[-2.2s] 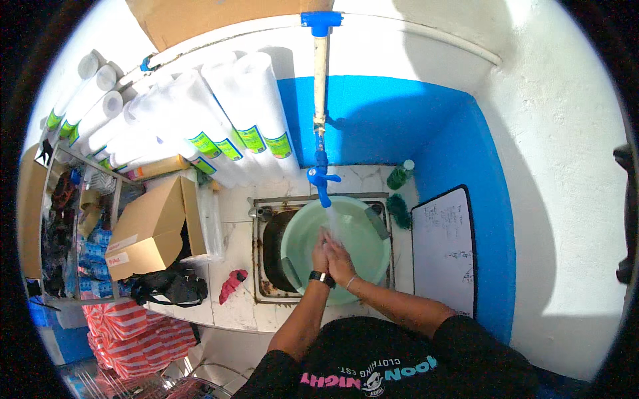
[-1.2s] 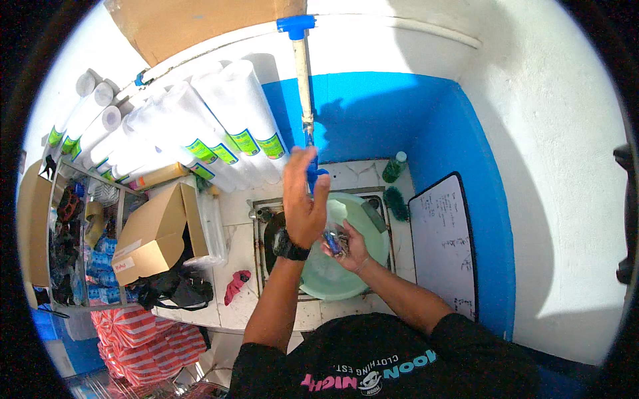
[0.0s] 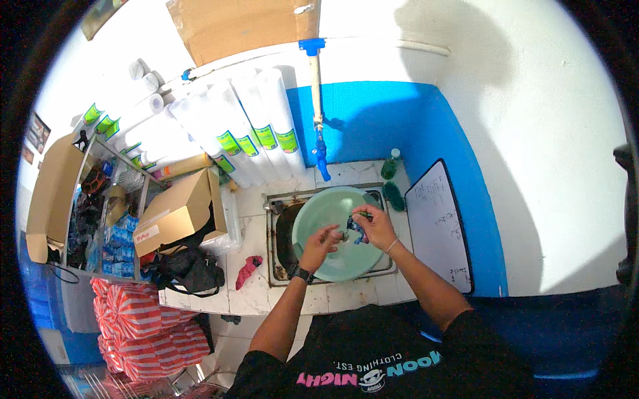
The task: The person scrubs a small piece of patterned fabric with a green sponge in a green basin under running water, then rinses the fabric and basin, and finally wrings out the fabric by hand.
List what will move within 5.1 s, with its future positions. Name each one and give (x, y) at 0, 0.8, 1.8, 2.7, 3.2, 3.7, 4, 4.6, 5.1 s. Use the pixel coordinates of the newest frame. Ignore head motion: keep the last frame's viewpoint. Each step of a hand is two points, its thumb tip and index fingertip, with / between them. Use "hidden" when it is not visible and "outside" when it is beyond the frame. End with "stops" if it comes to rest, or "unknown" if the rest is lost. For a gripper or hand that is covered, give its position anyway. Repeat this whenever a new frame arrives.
small patterned fabric: (354, 227) (357, 214) (328, 231) (333, 205) (339, 230) (345, 230) (334, 234) (320, 239) (328, 245)
left hand: (335, 232)/(337, 228) (336, 215)/(339, 210) (330, 219)/(322, 221) (316, 224)/(328, 226) (337, 244)/(340, 252) (325, 243)/(325, 257) (310, 238)/(311, 252) (312, 232)/(328, 238) (326, 244)/(332, 254)
right hand: (355, 217)/(354, 216) (370, 194)/(369, 185) (326, 231)/(326, 223) (354, 201)/(342, 198) (347, 208)/(342, 209) (358, 215)/(356, 208) (354, 229)/(353, 228) (320, 242)/(323, 236) (335, 251)/(329, 231)

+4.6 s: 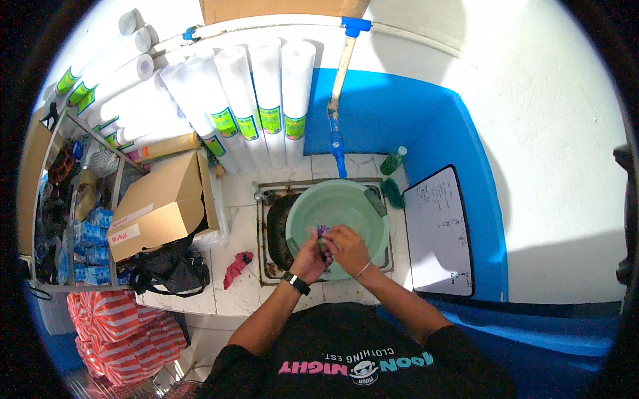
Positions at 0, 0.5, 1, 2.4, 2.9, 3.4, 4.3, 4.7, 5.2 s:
small patterned fabric: (323, 237) (332, 244) (327, 254) (331, 236) (325, 238) (330, 246) (348, 233) (350, 221) (347, 217)
left hand: (312, 229)/(329, 235) (327, 243)/(334, 253) (320, 240)/(326, 265) (332, 238)/(332, 242) (323, 233)/(334, 226) (329, 245)/(339, 230) (338, 240)/(341, 233) (334, 221)/(340, 215) (346, 216)/(340, 228)
right hand: (324, 241)/(327, 235) (341, 252)/(336, 230) (338, 261)/(326, 242) (336, 231)/(339, 229) (330, 246)/(329, 237) (345, 248)/(328, 234) (351, 232)/(354, 237) (353, 213)/(350, 226) (351, 229)/(348, 206)

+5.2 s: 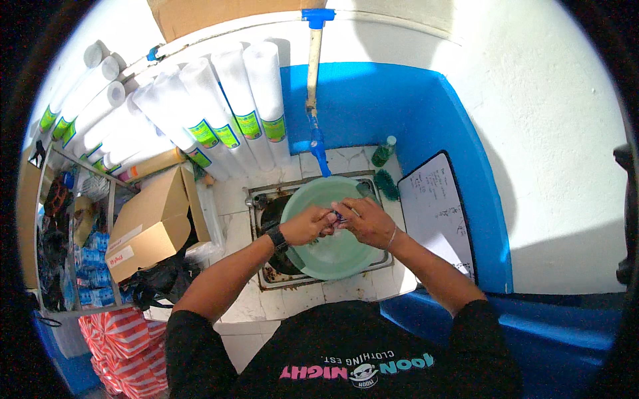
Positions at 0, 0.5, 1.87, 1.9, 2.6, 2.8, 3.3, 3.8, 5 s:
small patterned fabric: (336, 216) (342, 219) (336, 217) (333, 217) (343, 241) (349, 252) (341, 233) (328, 213) (333, 205)
left hand: (336, 215)/(331, 228) (342, 224)/(341, 226) (330, 219)/(325, 222) (330, 219)/(324, 224) (341, 236)/(348, 251) (345, 253)/(349, 262) (335, 237)/(334, 236) (324, 218)/(322, 219) (325, 211)/(325, 208)
right hand: (341, 228)/(336, 205) (347, 224)/(352, 215) (335, 221)/(342, 214) (335, 226)/(344, 210) (358, 235)/(352, 228) (361, 244)/(355, 239) (344, 236)/(345, 236) (335, 205)/(336, 221) (342, 191)/(335, 212)

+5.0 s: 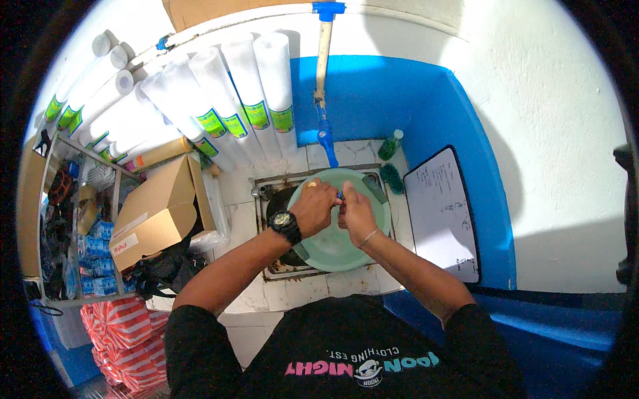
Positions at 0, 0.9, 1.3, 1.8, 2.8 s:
small patterned fabric: (339, 197) (310, 221) (268, 227) (275, 234) (273, 256)
green plastic basin: (338, 219) (338, 219) (338, 218) (356, 204) (336, 218)
left hand: (332, 202)/(331, 199) (309, 227)/(306, 227) (269, 234)/(276, 240) (280, 240)/(286, 243) (279, 263)/(287, 264)
right hand: (349, 183)/(342, 203) (363, 216)/(374, 211) (374, 220)/(380, 215) (363, 247)/(366, 240) (380, 222)/(382, 217)

